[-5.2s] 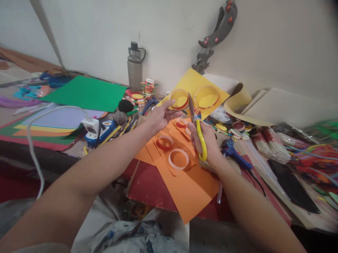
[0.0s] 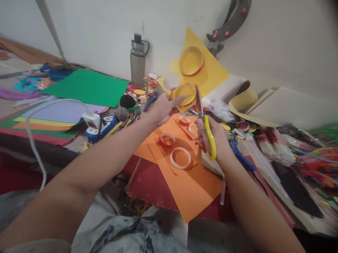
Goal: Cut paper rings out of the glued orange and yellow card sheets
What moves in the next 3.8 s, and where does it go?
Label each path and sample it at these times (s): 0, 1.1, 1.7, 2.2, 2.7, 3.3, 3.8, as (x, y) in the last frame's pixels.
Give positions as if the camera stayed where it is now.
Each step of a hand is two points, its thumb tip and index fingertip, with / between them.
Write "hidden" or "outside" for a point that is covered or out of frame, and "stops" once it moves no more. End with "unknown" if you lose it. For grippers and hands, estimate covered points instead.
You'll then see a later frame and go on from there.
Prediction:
yellow-handled scissors: (204, 121) (200, 123) (197, 124) (196, 125) (194, 127) (189, 129) (191, 126)
yellow card sheet with large glued ring: (194, 72) (197, 79) (195, 82) (197, 90) (190, 97) (189, 108) (177, 121)
small red paper ring with yellow base: (185, 95) (181, 99) (176, 99) (176, 104) (172, 109) (167, 114) (163, 111)
left hand: (191, 91)/(184, 83) (185, 90)/(181, 90) (179, 89)/(177, 92) (185, 98)/(180, 100) (180, 105)/(176, 104) (171, 113)/(168, 111) (168, 111)/(164, 109)
right hand: (195, 118)/(198, 129) (190, 120)/(198, 132) (185, 121)/(193, 132) (185, 122)/(195, 134) (182, 125)/(193, 136) (176, 128)/(188, 138) (179, 121)/(184, 132)

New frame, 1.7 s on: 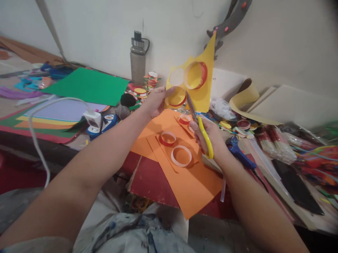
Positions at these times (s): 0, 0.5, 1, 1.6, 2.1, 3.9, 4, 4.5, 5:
yellow-handled scissors: (198, 122) (196, 123) (194, 125) (190, 127) (192, 124) (209, 116) (210, 116) (210, 116) (206, 118)
yellow card sheet with large glued ring: (195, 80) (198, 88) (191, 95) (189, 106) (178, 120) (177, 120) (177, 120) (180, 122) (187, 103)
small red paper ring with yellow base: (177, 97) (177, 102) (173, 106) (168, 112) (163, 109) (163, 121) stops
left hand: (180, 87)/(178, 90) (186, 97)/(180, 98) (180, 103)/(176, 102) (171, 111)/(168, 109) (168, 109)/(164, 108) (176, 114)/(182, 113) (178, 113)/(184, 112) (182, 114)/(183, 113) (178, 96)/(181, 94)
right hand: (186, 119)/(193, 130) (186, 120)/(195, 132) (183, 123)/(194, 134) (177, 126)/(189, 136) (180, 120)/(185, 130) (196, 113)/(198, 116) stops

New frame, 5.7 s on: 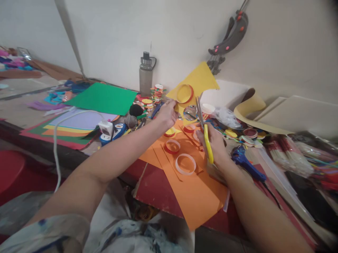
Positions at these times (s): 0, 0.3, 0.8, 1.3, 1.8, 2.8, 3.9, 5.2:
yellow card sheet with large glued ring: (192, 87) (194, 89) (192, 89) (183, 92) (187, 96) (184, 96) stops
left hand: (179, 100)/(179, 98) (184, 103)/(185, 101) (180, 88)/(182, 92) (170, 83)/(173, 85) (175, 89)/(180, 90) (173, 89)/(177, 88) (172, 90)/(177, 91) (171, 87)/(176, 90)
right hand: (193, 130)/(197, 130) (193, 129)/(201, 134) (192, 130)/(199, 133) (195, 130)/(199, 135) (193, 132)/(199, 141) stops

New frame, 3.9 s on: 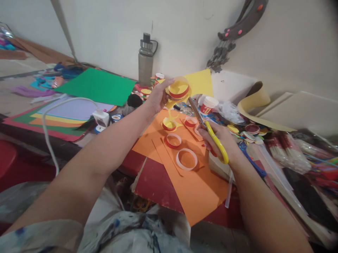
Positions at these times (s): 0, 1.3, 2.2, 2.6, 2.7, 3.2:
yellow card sheet with large glued ring: (189, 86) (188, 85) (189, 93) (186, 89) (187, 87) (201, 71)
small yellow card offcut: (172, 105) (174, 105) (172, 106) (176, 128) stops

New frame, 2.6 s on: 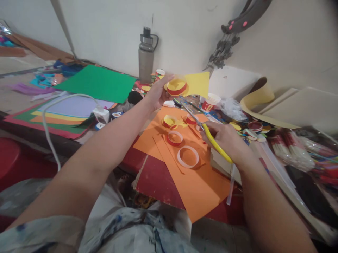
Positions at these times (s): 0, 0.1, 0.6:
yellow card sheet with large glued ring: (187, 85) (189, 83) (203, 66)

